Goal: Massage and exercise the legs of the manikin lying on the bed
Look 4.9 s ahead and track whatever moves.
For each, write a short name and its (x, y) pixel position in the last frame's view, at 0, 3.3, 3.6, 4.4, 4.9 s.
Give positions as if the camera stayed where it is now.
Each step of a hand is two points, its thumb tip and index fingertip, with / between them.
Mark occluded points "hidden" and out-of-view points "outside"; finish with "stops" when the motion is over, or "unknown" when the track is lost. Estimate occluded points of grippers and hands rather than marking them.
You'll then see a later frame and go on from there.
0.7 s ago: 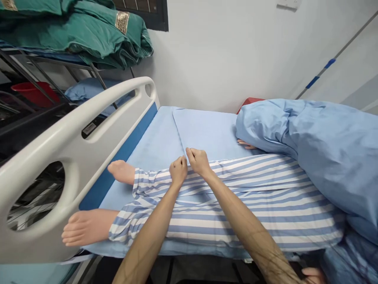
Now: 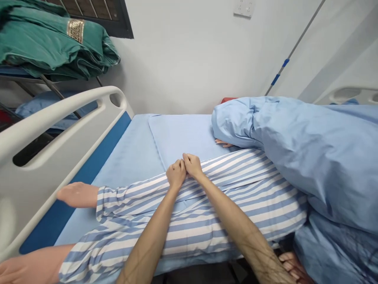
left hand: (182, 161)/(184, 169) (50, 238)/(59, 233) (33, 251)/(39, 243) unknown
right hand: (185, 153)/(188, 163) (199, 159)/(202, 166) (199, 159)/(202, 167) (199, 158)/(201, 166) (202, 151)/(203, 161)

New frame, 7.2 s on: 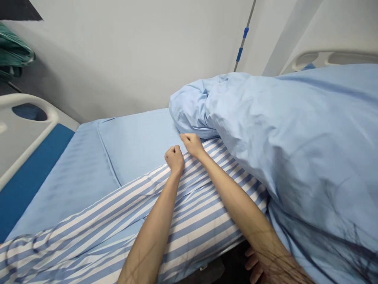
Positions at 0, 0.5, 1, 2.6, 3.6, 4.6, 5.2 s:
left hand: (176, 147)/(177, 155) (188, 139)/(193, 146) (194, 141)/(198, 146) unknown
right hand: (181, 137)/(184, 147) (189, 133)/(186, 141) (200, 134)/(202, 143) (69, 208)/(77, 217) (95, 186)/(99, 198) (107, 175)/(113, 186) (125, 169)/(129, 181)

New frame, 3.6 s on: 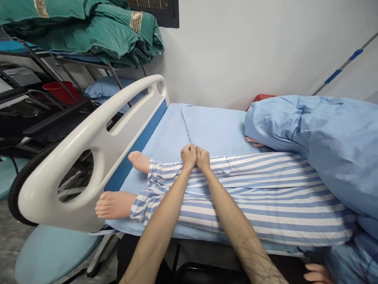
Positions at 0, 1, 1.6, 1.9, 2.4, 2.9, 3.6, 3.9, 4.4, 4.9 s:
left hand: (190, 146)/(193, 153) (203, 145)/(207, 155) (211, 140)/(214, 152) (213, 145)/(218, 155) (216, 142)/(219, 152) (224, 144)/(227, 154) (232, 145)/(234, 153) (233, 146)/(235, 155) (247, 146)/(247, 154) (249, 147)/(251, 155)
right hand: (197, 147)/(194, 156) (208, 143)/(208, 153) (217, 145)/(216, 154) (216, 141)/(217, 150) (222, 145)/(221, 155) (227, 141)/(226, 150) (238, 140)/(237, 150) (242, 143)/(242, 151) (252, 140)/(250, 149) (256, 143)/(254, 151)

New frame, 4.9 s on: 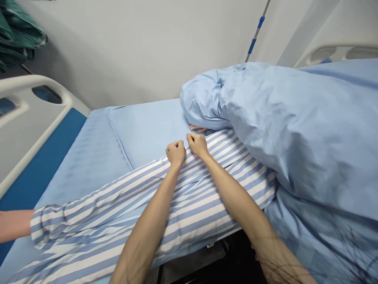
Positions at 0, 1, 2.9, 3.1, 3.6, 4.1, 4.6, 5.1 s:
left hand: (180, 141)/(184, 149) (194, 128)/(198, 137) (57, 255)/(72, 253) (25, 269)/(48, 275) (69, 251)/(85, 249) (61, 251)/(66, 270) (90, 236)/(91, 254) (114, 228)/(120, 239)
right hand: (188, 133)/(189, 143) (200, 128)/(200, 137) (33, 278)/outside (51, 262)/(66, 273) (53, 260)/(70, 270) (87, 240)/(94, 253) (101, 238)/(106, 248) (107, 234)/(111, 252)

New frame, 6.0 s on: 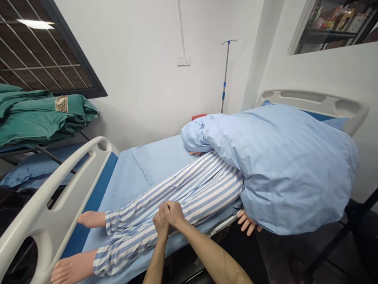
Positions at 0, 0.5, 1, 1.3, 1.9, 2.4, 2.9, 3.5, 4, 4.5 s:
left hand: (163, 205)/(169, 214) (164, 200)/(170, 213) (175, 200)/(179, 211) (179, 196)/(180, 209) (191, 194)/(195, 202) (198, 187)/(202, 197) (201, 188)/(202, 199) (209, 183)/(210, 194) (213, 178)/(215, 189) (220, 178)/(222, 189)
right hand: (164, 202)/(164, 212) (175, 198)/(176, 210) (179, 194)/(181, 204) (186, 193)/(188, 202) (194, 188)/(196, 197) (202, 183)/(204, 193) (208, 180)/(211, 188) (209, 177)/(212, 185) (218, 174)/(221, 183) (227, 166)/(227, 174)

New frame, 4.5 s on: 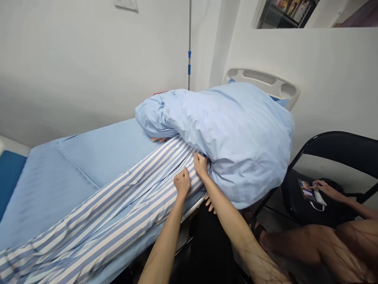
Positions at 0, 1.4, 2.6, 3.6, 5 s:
left hand: (186, 168)/(189, 180) (48, 260)/(65, 271) (96, 233)/(101, 243) (104, 219)/(112, 233) (141, 198)/(149, 207)
right hand: (194, 153)/(194, 162) (61, 256)/(68, 265) (85, 242)/(96, 243) (118, 216)/(123, 221) (142, 194)/(145, 201)

